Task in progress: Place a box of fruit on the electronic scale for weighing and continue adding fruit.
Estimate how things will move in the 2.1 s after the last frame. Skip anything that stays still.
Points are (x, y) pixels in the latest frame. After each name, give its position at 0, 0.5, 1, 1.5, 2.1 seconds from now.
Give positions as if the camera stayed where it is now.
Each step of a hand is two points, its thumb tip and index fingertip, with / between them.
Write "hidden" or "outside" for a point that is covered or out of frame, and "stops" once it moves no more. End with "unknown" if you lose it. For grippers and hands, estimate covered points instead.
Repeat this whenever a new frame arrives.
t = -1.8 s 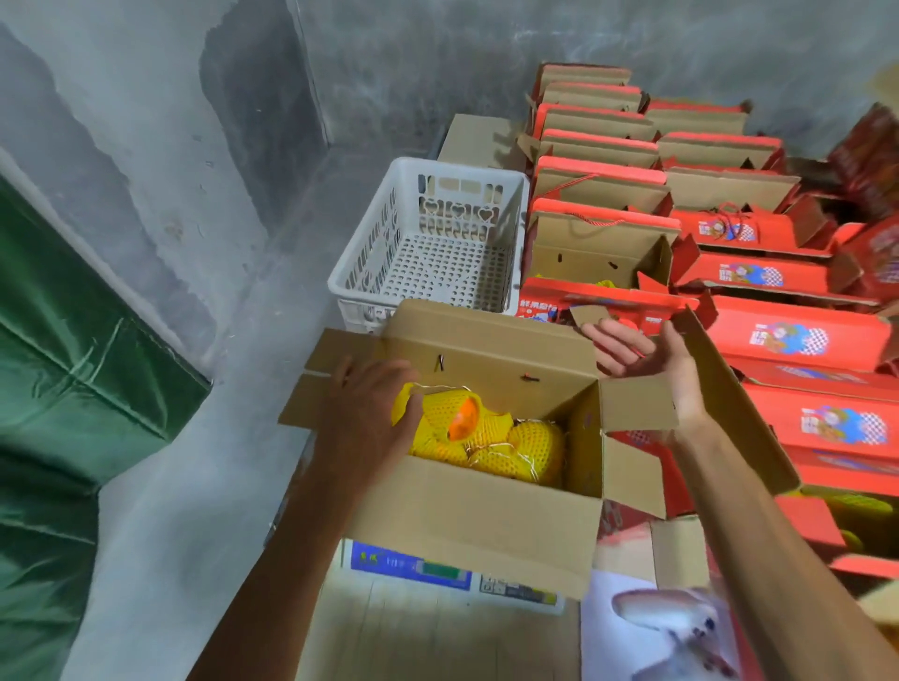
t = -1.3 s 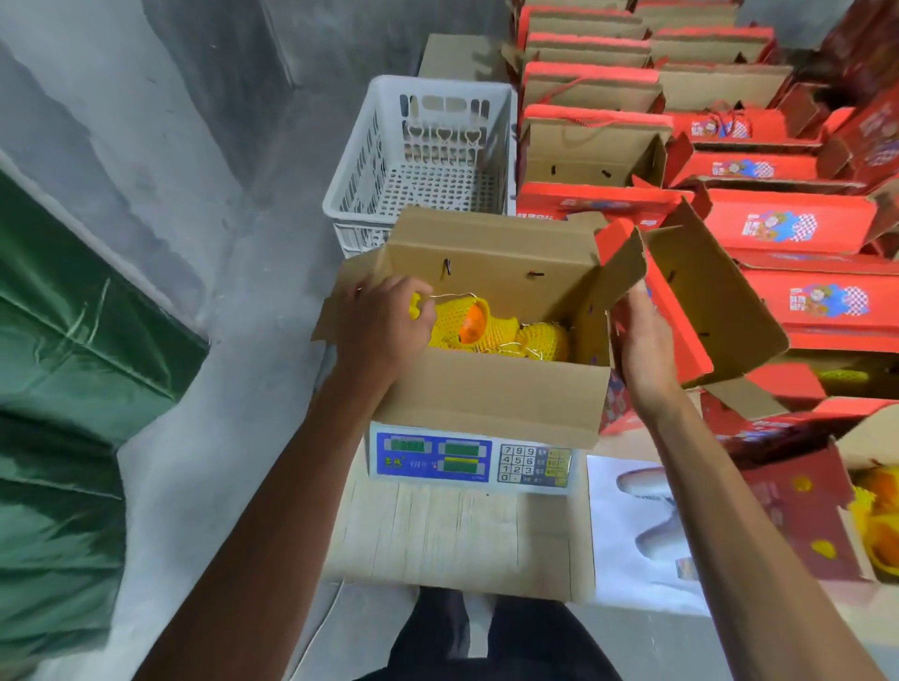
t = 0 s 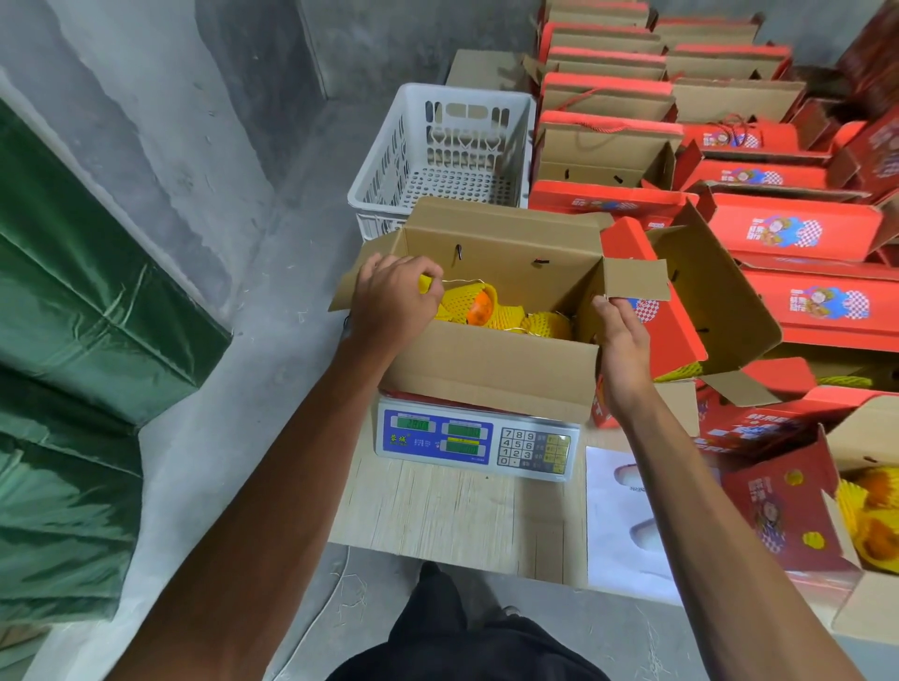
left hand: (433, 277)/(433, 276) (432, 278)/(433, 277) (432, 281)/(430, 256) (404, 265)/(393, 256) (337, 299)/(369, 289)
right hand: (595, 302)/(586, 311) (596, 300)/(584, 308) (600, 299)/(583, 308) (649, 321)/(620, 314) (650, 318)/(639, 299)

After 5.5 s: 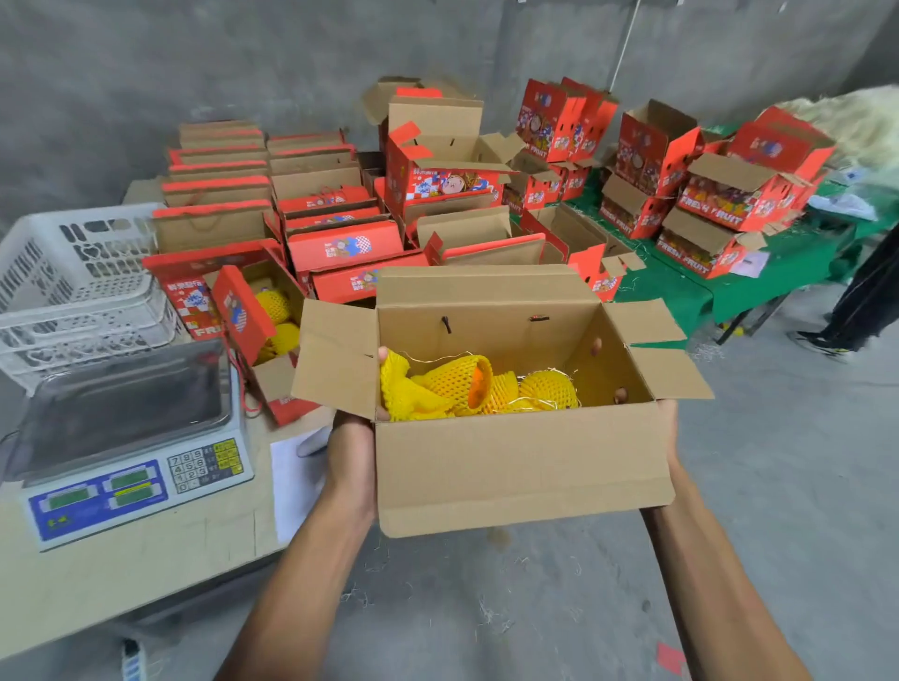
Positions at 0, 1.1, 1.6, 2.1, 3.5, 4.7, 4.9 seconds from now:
open cardboard fruit box with brown flaps and netted fruit: hidden (642, 377) (579, 377) (546, 382) (548, 395) stops
red Fresh Fruit gift box with rope handle: (464, 229) (464, 229) (464, 229) (464, 229) (464, 229) (479, 250) (478, 259)

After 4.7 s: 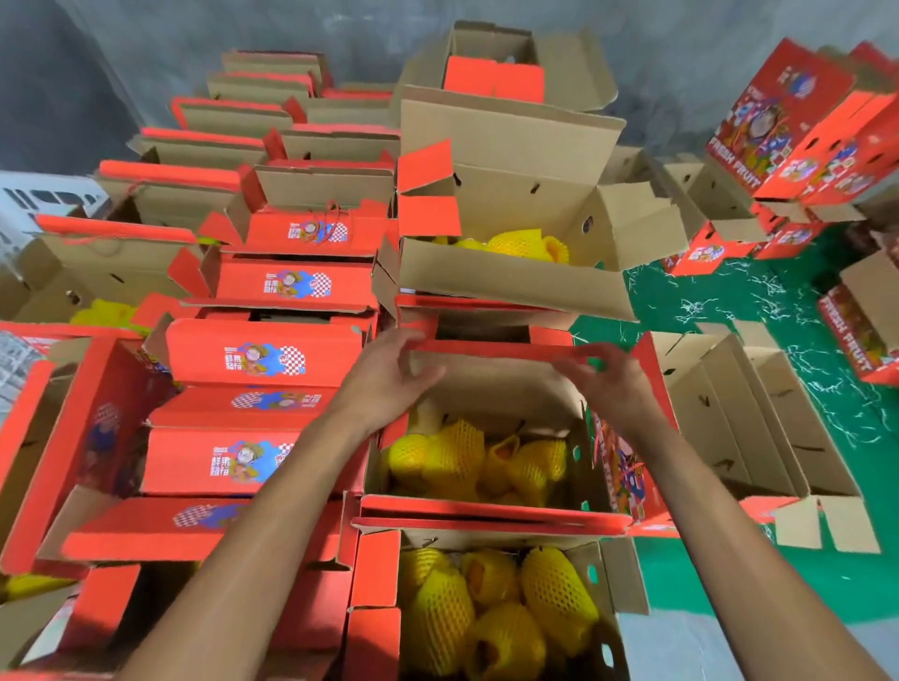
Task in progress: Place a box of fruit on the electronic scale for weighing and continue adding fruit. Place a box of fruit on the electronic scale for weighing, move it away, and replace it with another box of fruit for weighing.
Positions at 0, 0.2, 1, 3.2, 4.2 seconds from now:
red Fresh Fruit gift box with rope handle: (489, 435) (486, 445) (498, 443) (540, 429) (319, 601)
left hand: (437, 373)/(424, 341) (432, 411)/(409, 350) (400, 434)/(399, 420) (428, 394)/(431, 434) outside
right hand: (558, 354)/(574, 349) (551, 391)/(595, 367) (587, 435)/(621, 456) (667, 470)/(666, 444) (610, 603)/outside

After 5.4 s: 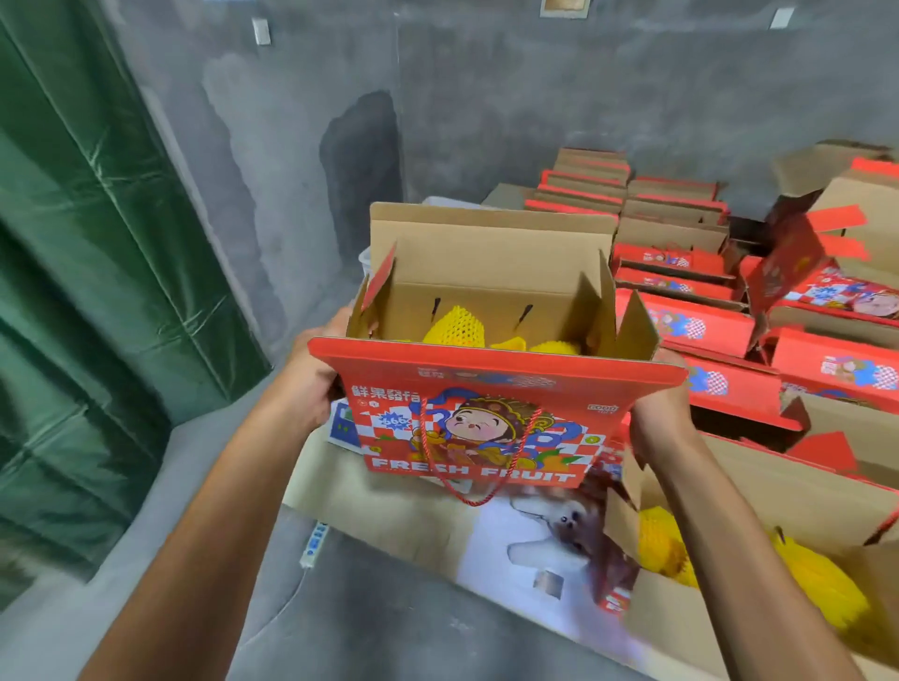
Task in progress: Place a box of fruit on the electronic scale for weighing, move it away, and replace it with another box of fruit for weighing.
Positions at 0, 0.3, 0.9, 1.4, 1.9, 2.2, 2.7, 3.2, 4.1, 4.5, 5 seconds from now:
red Fresh Fruit gift box with rope handle: (485, 372) (392, 324) (402, 283) (396, 294) (403, 304) stops
left hand: (363, 312)/(370, 331) (310, 281)/(317, 297) (358, 265)/(361, 272) (366, 273)/(369, 290) (366, 277)/(367, 296) (349, 302)/(354, 312) (296, 341)/(325, 356) (295, 342)/(326, 351) (323, 299)/(345, 305) (333, 292)/(350, 299) (332, 290)/(347, 305)
right hand: (614, 352)/(619, 375) (511, 322)/(506, 341) (493, 285)/(486, 311) (488, 295)/(474, 321) (495, 310)/(494, 339) (492, 351)/(476, 347) (466, 401)/(454, 403) (456, 399)/(446, 402) (491, 376)/(479, 376) (489, 363)/(482, 360) (482, 364)/(476, 358)

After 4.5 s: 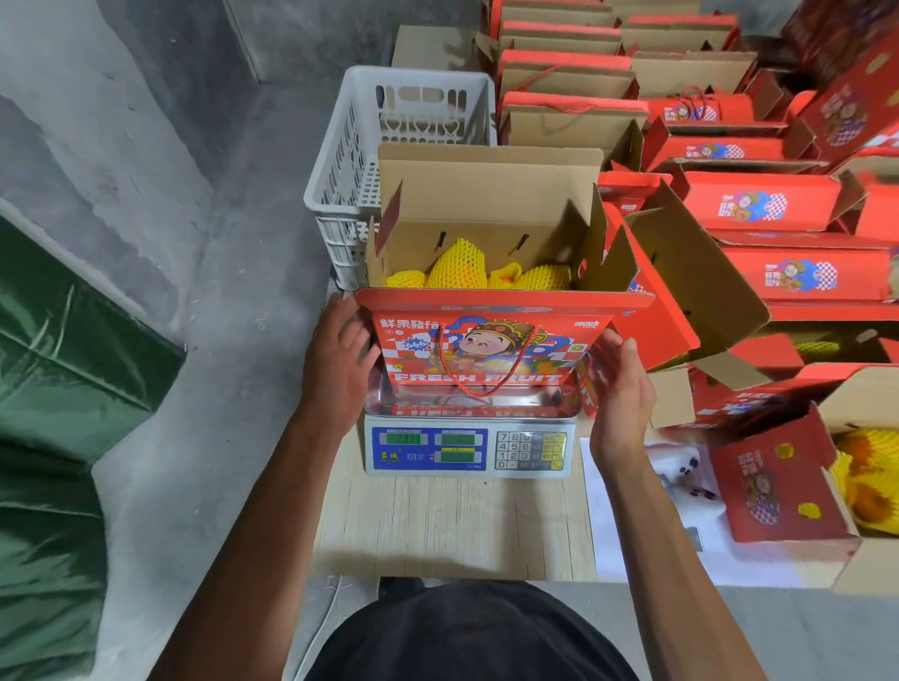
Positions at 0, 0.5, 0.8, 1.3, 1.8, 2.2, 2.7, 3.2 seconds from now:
left hand: (349, 298)/(369, 295) (366, 306)/(375, 310) (352, 309)/(371, 304) (360, 305)/(393, 301) (365, 332)/(390, 323) (398, 342)/(389, 328) (378, 330)/(387, 324) (368, 313)/(380, 321)
right hand: (627, 344)/(595, 333) (615, 346)/(586, 332) (613, 349)/(585, 334) (615, 349)/(585, 332) (614, 350)/(584, 333) (612, 355)/(584, 337) (611, 355)/(583, 341) (615, 348)/(584, 345)

